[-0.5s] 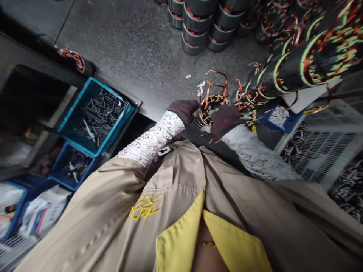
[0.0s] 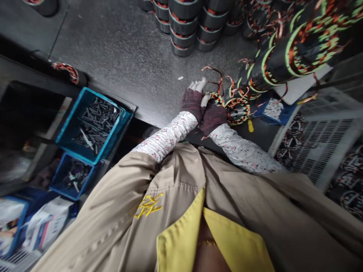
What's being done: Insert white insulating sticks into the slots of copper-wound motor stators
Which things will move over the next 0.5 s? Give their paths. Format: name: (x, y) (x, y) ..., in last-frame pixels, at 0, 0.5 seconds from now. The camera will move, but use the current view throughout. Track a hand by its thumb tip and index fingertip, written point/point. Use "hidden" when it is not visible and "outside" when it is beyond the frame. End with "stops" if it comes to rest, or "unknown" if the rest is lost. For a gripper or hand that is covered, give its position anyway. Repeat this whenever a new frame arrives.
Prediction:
copper-wound motor stator: (212, 105) (207, 111)
left hand: (204, 93)/(202, 79) (203, 108)/(203, 93)
right hand: (198, 123)/(203, 116) (224, 121)/(238, 118)

